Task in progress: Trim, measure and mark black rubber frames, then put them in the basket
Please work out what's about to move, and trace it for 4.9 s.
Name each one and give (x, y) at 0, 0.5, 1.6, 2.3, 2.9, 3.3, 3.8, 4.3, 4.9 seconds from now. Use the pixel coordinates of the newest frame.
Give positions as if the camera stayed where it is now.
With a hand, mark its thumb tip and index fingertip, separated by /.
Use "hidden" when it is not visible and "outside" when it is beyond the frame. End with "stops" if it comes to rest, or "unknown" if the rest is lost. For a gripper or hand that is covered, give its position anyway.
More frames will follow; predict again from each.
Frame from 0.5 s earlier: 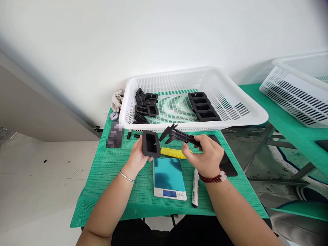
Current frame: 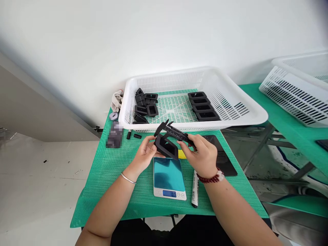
black rubber frame: (166, 146) (156, 147) (140, 144) (148, 142) (153, 149) (152, 149) (152, 147) (162, 152) (160, 152)
black caliper: (175, 133) (184, 127) (166, 143) stops
dark sandpaper piece: hidden (176, 135) (176, 135) (176, 135) (175, 146) (175, 146) (175, 146) (171, 144) (168, 150)
left hand: (156, 145)/(158, 139) (145, 140)/(149, 137) (132, 137)/(138, 136) (136, 135)/(145, 134) (143, 137)/(150, 139) (144, 137)/(150, 139) (146, 138)/(148, 138) (159, 149)/(157, 143) (158, 146)/(153, 145)
right hand: (180, 141)/(184, 138) (184, 138)/(189, 136) (171, 144)/(172, 138) (177, 139)/(179, 135) (177, 140)/(172, 136) (172, 142)/(173, 136) (176, 145)/(177, 142) (173, 142)/(174, 139) (171, 146)/(172, 145)

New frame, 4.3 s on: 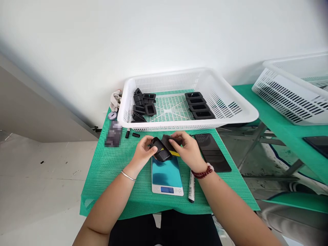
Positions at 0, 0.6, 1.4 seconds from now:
dark sandpaper piece: (169, 142) (166, 148) (165, 149)
right hand: (171, 140)/(172, 138) (169, 143)/(169, 143) (167, 146)/(169, 151)

